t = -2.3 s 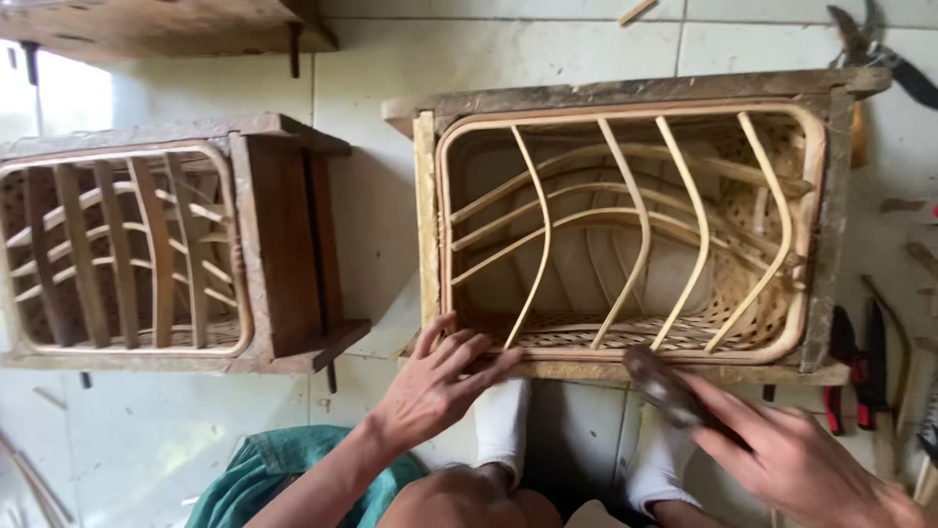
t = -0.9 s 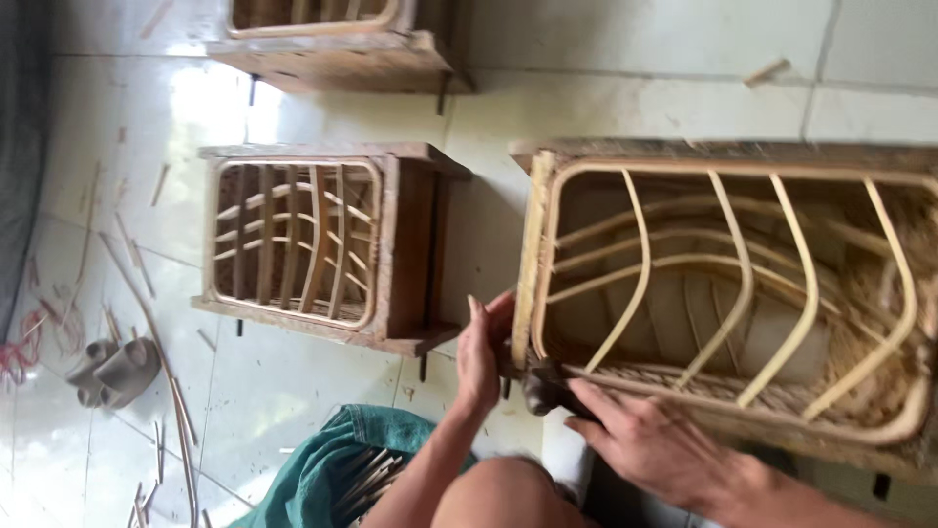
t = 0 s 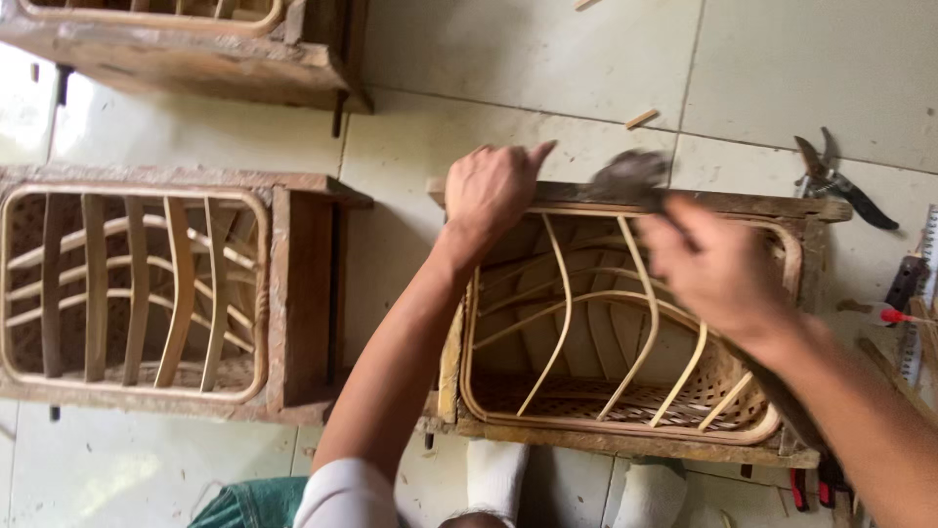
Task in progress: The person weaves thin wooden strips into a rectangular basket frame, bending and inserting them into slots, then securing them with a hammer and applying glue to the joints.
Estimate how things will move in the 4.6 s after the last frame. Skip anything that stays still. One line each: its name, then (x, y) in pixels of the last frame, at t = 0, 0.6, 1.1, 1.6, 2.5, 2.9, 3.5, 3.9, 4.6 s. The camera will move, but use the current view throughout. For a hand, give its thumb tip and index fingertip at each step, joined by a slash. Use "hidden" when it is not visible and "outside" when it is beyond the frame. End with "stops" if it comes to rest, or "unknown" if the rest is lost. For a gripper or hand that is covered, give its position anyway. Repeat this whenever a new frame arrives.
wooden mold holding a woven basket with thin pale strips: (630, 323) (646, 322) (616, 325) (598, 296) (588, 312) (600, 304) (602, 273) (604, 277) (601, 257)
dark hammer: (689, 249) (579, 228) (900, 306) (895, 451) outside (758, 526) (800, 436) (766, 413) (766, 413)
left hand: (550, 150)/(513, 186) (452, 68)/(475, 80) (649, 167)/(591, 206) (543, 400)/(574, 376) (533, 446)/(557, 406) (526, 438)/(567, 414) (467, 372)/(450, 326) (470, 351)/(429, 317) (491, 344)/(461, 290)
right hand: (638, 229)/(626, 227) (541, 224)/(538, 197) (844, 263)/(828, 251) (819, 418)/(812, 402) (761, 512)/(765, 500) outside/(726, 501) (766, 430)/(794, 408) (827, 254)/(833, 238) (725, 444)/(733, 410)

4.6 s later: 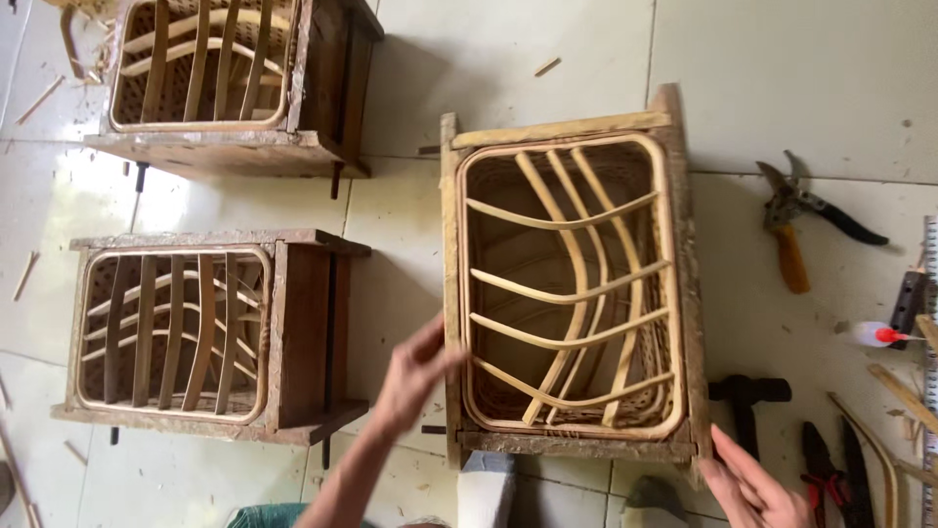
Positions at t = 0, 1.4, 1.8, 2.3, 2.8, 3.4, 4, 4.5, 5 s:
wooden mold holding a woven basket with thin pale strips: (569, 286) (575, 276) (560, 282) (564, 287) (558, 270) (547, 297) (547, 308) (556, 315) (527, 293)
dark hammer: (746, 433) (491, 430) (508, 334) (460, 161) (463, 158) (747, 396) (693, 371) stops
small glue bottle with red nozzle: (875, 334) (875, 334) (875, 334) (875, 334) (875, 334) (875, 334) (875, 334) (858, 304) (597, 190)
left hand: (459, 353)/(442, 315) (466, 445)/(445, 377) (450, 447)/(426, 380) (454, 360)/(416, 311) (447, 349)/(418, 302) (461, 427)/(448, 374) (481, 466)/(476, 427) (476, 452)/(482, 432) (431, 346)/(423, 322)
right hand: (713, 470)/(722, 437) (526, 463)/(516, 419) (518, 351)/(522, 313) (490, 189)/(496, 193) (488, 188)/(489, 182) (750, 443)/(773, 428) (783, 386)/(812, 368) (841, 301)/(856, 309) (596, 222)/(611, 180)

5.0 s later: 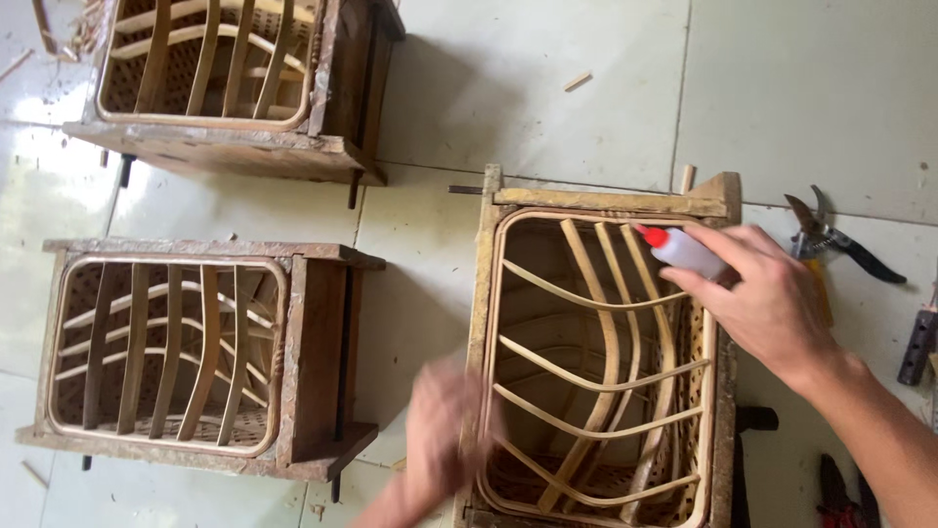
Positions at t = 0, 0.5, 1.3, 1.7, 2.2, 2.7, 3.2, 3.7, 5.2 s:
small glue bottle with red nozzle: (683, 251) (617, 221) (627, 213) (650, 219) (688, 225) (731, 230) (779, 256) (745, 345) (728, 460)
left hand: (491, 413)/(488, 393) (515, 243)/(494, 212) (515, 244)/(483, 210) (517, 244)/(482, 210) (520, 245)/(485, 201) stops
right hand: (677, 284)/(696, 237) (620, 243)/(624, 206) (640, 231)/(638, 197) (661, 233)/(660, 202) (702, 241)/(701, 211) (739, 249)/(745, 215) (771, 277)/(791, 247) (747, 349)/(741, 355) (723, 471)/(722, 483)

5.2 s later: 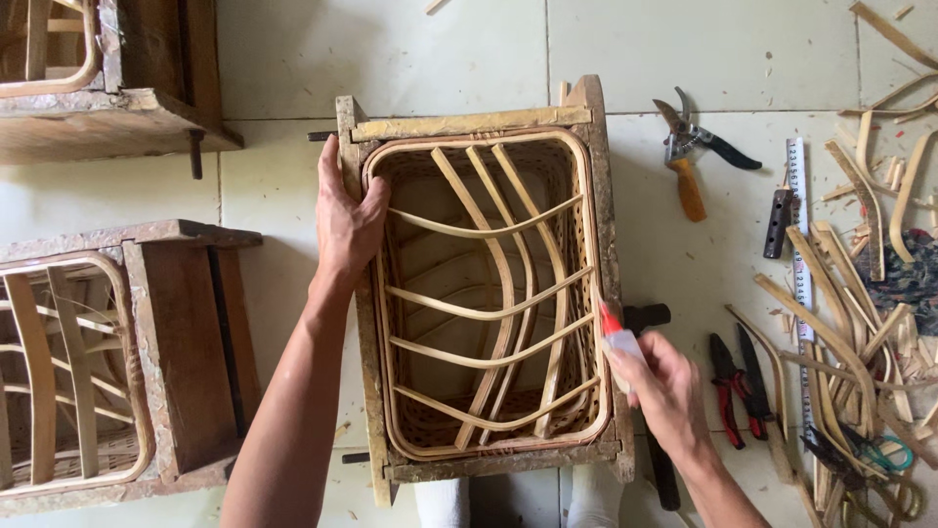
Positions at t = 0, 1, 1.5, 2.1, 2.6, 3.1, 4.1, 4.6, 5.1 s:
wooden mold holding a woven basket with thin pale strips: (484, 293) (481, 271) (478, 273) (480, 272) (481, 264) (468, 272) (469, 280) (466, 270) (476, 277)
small glue bottle with red nozzle: (620, 345) (634, 440) (630, 443) (634, 448) (622, 450) (579, 448) (516, 458) (482, 448) (401, 379)
left hand: (378, 179)/(325, 133) (400, 446)/(373, 389) (403, 451)/(371, 393) (407, 453)/(366, 392) (408, 450)/(367, 389) (406, 458)/(359, 390) (395, 460)/(359, 393) (395, 457)/(361, 392) (392, 451)/(366, 400)
right hand: (619, 356)/(622, 368) (636, 450)/(634, 455) (626, 452)/(625, 456) (637, 468)/(641, 428) (637, 472)/(625, 426) (594, 468)/(580, 424) (527, 474)/(513, 434) (497, 466)/(484, 425) (433, 359)/(392, 349)

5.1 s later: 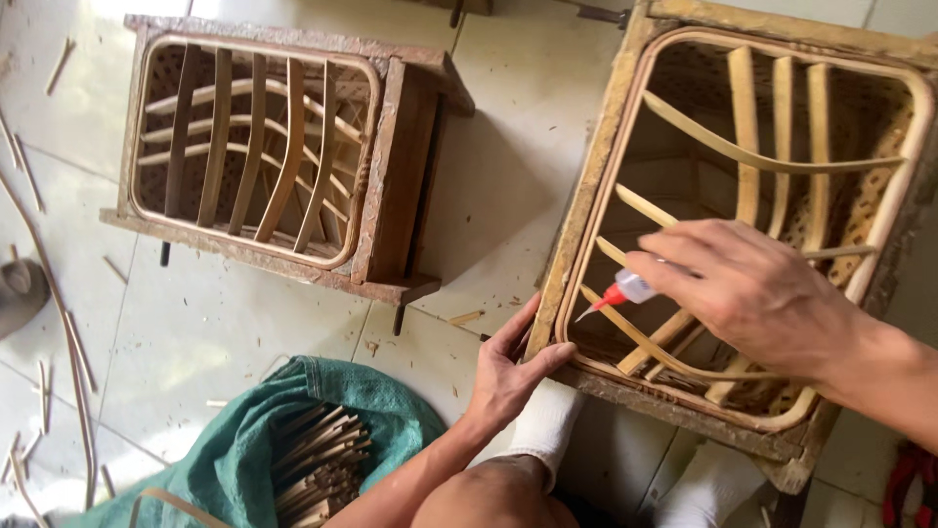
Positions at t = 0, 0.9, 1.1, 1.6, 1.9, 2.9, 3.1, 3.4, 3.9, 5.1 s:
wooden mold holding a woven basket with thin pale strips: (747, 227) (741, 221) (749, 221) (750, 224) (748, 223) (746, 241) (746, 240) (751, 244) (746, 248) (737, 256)
small glue bottle with red nozzle: (630, 286) (584, 277) (590, 272) (615, 238) (617, 230) (670, 116) (694, 82) (683, 81) (699, 32) (796, 55)
left hand: (567, 349)/(542, 295) (571, 348)/(542, 296) (576, 350)/(543, 296) (578, 348)/(547, 297) (580, 347)/(548, 298) (583, 351)/(550, 303) (584, 352)/(551, 303) (586, 354)/(554, 305) (585, 358)/(552, 310) (578, 361)/(547, 314)
right hand: (674, 283)/(641, 254) (617, 261)/(579, 256) (621, 263)/(591, 254) (648, 224)/(618, 217) (638, 209)/(615, 202) (695, 87)/(672, 86) (728, 55)/(698, 53) (713, 59)/(688, 52) (721, 17)/(706, 4) (814, 81)/(823, 30)

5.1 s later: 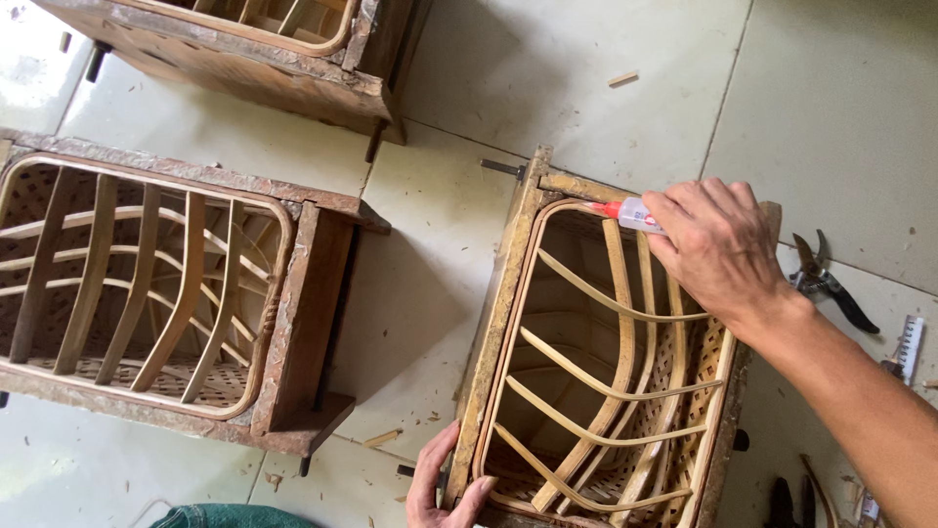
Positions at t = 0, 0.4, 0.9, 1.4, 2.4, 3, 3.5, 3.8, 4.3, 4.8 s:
wooden mold holding a woven basket with thin pale strips: (616, 367) (615, 370) (608, 372) (603, 367) (593, 357) (596, 353) (595, 351) (600, 347) (599, 342) (599, 338)
small glue bottle with red nozzle: (636, 214) (664, 229) (699, 238) (729, 244) (778, 363) (761, 356) (747, 393) (735, 429) (730, 439) (706, 497)
left hand: (488, 479)/(456, 431) (488, 479)/(454, 429) (483, 474)/(453, 423) (480, 467)/(449, 419) (472, 445)/(448, 400) (472, 441)/(449, 394) (474, 442)/(449, 395) (478, 443)/(454, 396) stops
right hand: (651, 234)/(651, 200) (678, 247)/(680, 213) (713, 259)/(717, 223) (741, 264)/(749, 230) (781, 374)/(758, 365) (772, 363)/(750, 366) (762, 401)/(737, 403) (750, 440)/(722, 437) (744, 449)/(716, 450) (716, 507)/(696, 514)

